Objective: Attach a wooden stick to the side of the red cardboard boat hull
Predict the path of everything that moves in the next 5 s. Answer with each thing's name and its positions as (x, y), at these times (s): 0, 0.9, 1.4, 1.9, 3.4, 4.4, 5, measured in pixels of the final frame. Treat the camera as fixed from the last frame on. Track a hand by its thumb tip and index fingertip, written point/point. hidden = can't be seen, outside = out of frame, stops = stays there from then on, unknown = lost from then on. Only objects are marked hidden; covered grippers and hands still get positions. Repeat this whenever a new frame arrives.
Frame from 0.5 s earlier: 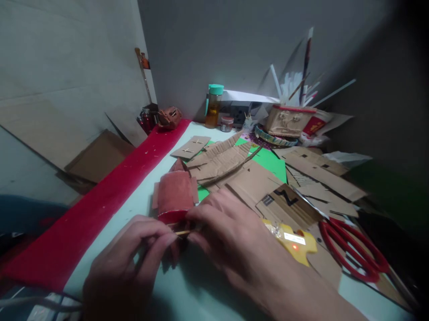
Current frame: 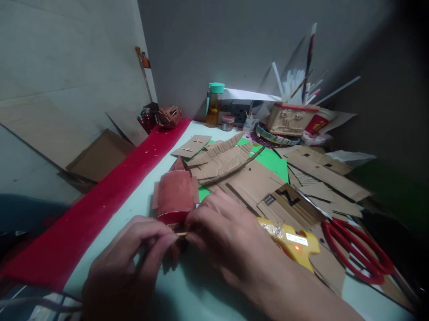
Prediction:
wooden stick with cardboard paddle: (183, 235) (183, 234) (188, 234) (195, 231) (192, 233) (188, 234) (181, 234)
right hand: (191, 234)/(187, 238) (191, 232)/(186, 237) (194, 243)/(185, 227) (285, 175)/(286, 202) (210, 221)/(213, 228) (208, 220)/(198, 223) (189, 233)/(183, 230)

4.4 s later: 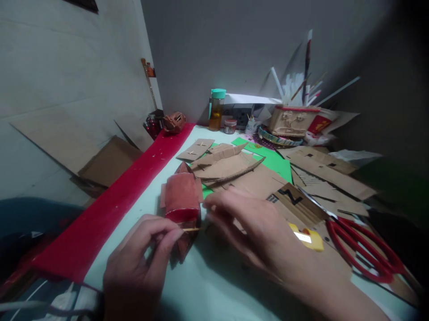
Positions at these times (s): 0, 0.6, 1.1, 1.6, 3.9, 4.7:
wooden stick with cardboard paddle: (194, 230) (188, 230) (188, 230) (185, 231) hidden hidden
red cardboard boat: (182, 205) (182, 205) (182, 205) (182, 205) (207, 249) (236, 236)
right hand: (213, 216)/(204, 218) (195, 228)/(190, 226) (194, 229)/(194, 232) (196, 225)/(195, 232) unknown

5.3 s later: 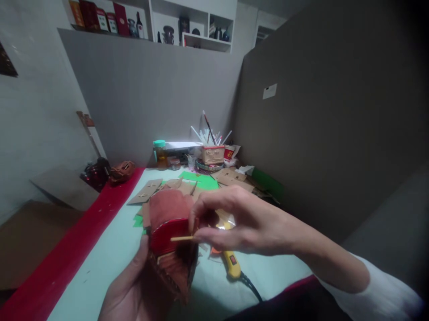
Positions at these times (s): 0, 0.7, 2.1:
left hand: (143, 240)/(165, 227) (149, 234)/(167, 218) (147, 216)/(170, 196)
right hand: (192, 240)/(192, 235) (192, 243)/(191, 238) (194, 241)/(177, 228)

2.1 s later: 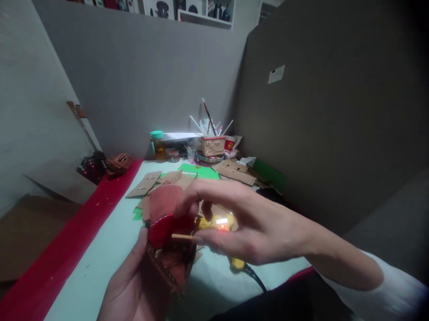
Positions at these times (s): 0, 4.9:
left hand: (144, 212)/(169, 190) (154, 236)/(168, 228)
right hand: (195, 241)/(176, 228) (191, 235)/(192, 242)

